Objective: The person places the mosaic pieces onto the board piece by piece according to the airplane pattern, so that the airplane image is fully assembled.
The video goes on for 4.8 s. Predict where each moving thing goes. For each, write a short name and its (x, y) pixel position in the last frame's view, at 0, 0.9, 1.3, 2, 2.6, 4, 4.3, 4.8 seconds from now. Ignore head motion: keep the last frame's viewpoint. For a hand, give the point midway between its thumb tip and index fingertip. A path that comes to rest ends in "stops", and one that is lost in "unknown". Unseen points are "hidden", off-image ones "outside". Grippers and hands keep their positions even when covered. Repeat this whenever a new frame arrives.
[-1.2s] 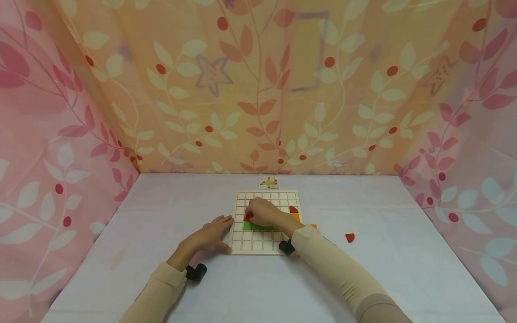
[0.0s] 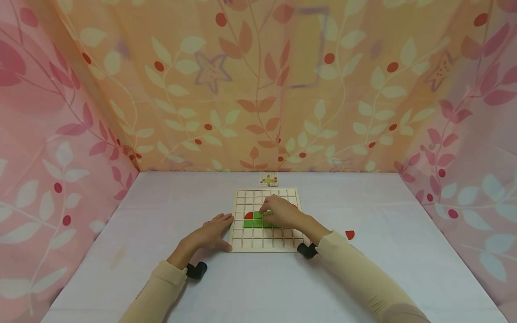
right hand: (261, 218) (317, 224) (339, 231) (343, 236) stops

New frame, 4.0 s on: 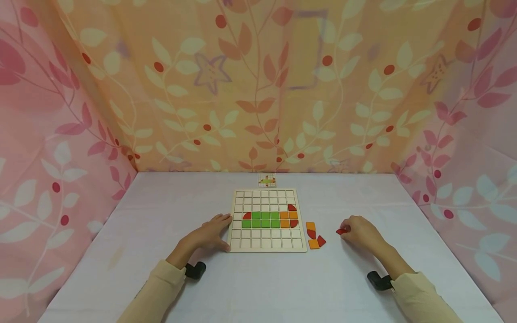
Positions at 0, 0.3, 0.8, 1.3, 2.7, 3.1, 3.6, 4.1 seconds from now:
red quarter-circle mosaic piece: (341, 231) (341, 232) (341, 232) (331, 218) (279, 203) (262, 208) (244, 217) (237, 222)
right hand: (343, 236) (342, 237) (341, 235) (330, 222) (277, 207) (260, 211) (243, 219) (235, 225)

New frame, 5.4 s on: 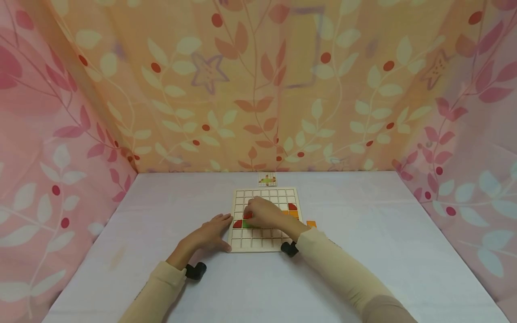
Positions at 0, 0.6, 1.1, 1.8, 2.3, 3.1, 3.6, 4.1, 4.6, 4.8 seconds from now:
orange square mosaic piece: (311, 223) hidden hidden (320, 224) (321, 223) (321, 223) (321, 223) (311, 213) (293, 207) (284, 206)
right hand: (244, 221) (280, 215) (305, 225) (318, 227) (321, 226) (320, 226) (321, 226) (310, 216) (292, 208) (282, 207)

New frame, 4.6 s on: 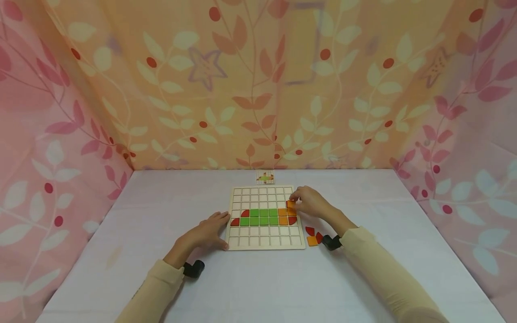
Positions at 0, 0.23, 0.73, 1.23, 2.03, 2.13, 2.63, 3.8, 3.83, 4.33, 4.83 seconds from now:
orange square mosaic piece: (291, 205) (282, 204) (267, 205) stops
red quarter-circle mosaic piece: (310, 231) (310, 231) (310, 231) (310, 231) (310, 231) (310, 231) (310, 231) (317, 224) (317, 224) (319, 225) (322, 223)
right hand: (290, 206) (280, 205) (265, 206) (261, 206) (270, 206) (274, 207) (296, 218) (314, 223) (315, 224) (318, 227) (322, 227)

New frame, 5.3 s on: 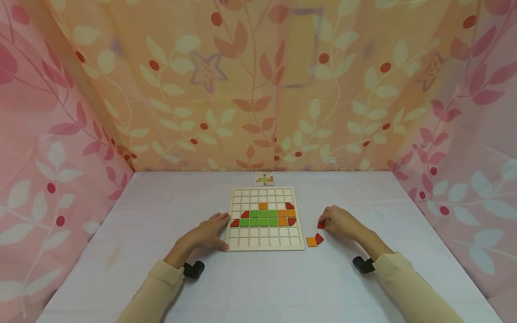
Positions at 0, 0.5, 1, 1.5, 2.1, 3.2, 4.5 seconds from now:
red quarter-circle mosaic piece: (322, 224) (321, 225) (320, 225) (314, 213) (295, 199) (268, 195) (262, 199)
right hand: (322, 228) (322, 228) (322, 228) (314, 215) (295, 203) (267, 197) (262, 200)

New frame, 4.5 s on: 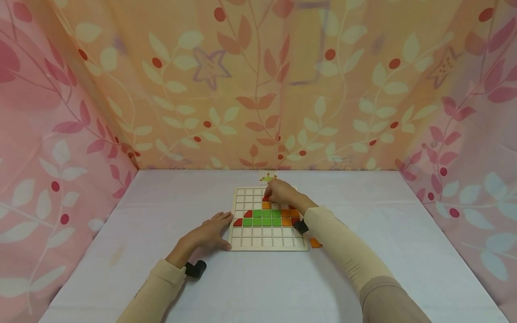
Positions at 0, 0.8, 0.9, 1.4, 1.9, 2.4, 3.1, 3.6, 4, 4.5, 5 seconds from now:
orange square mosaic piece: (315, 243) (315, 243) (315, 243) (315, 243) (315, 243) (315, 244) (315, 243) (315, 243) (315, 242) (314, 238) (301, 233)
right hand: (266, 199) (285, 208) (290, 211) (308, 231) (316, 247) (316, 247) (316, 247) (316, 247) (316, 247) (315, 243) (300, 237)

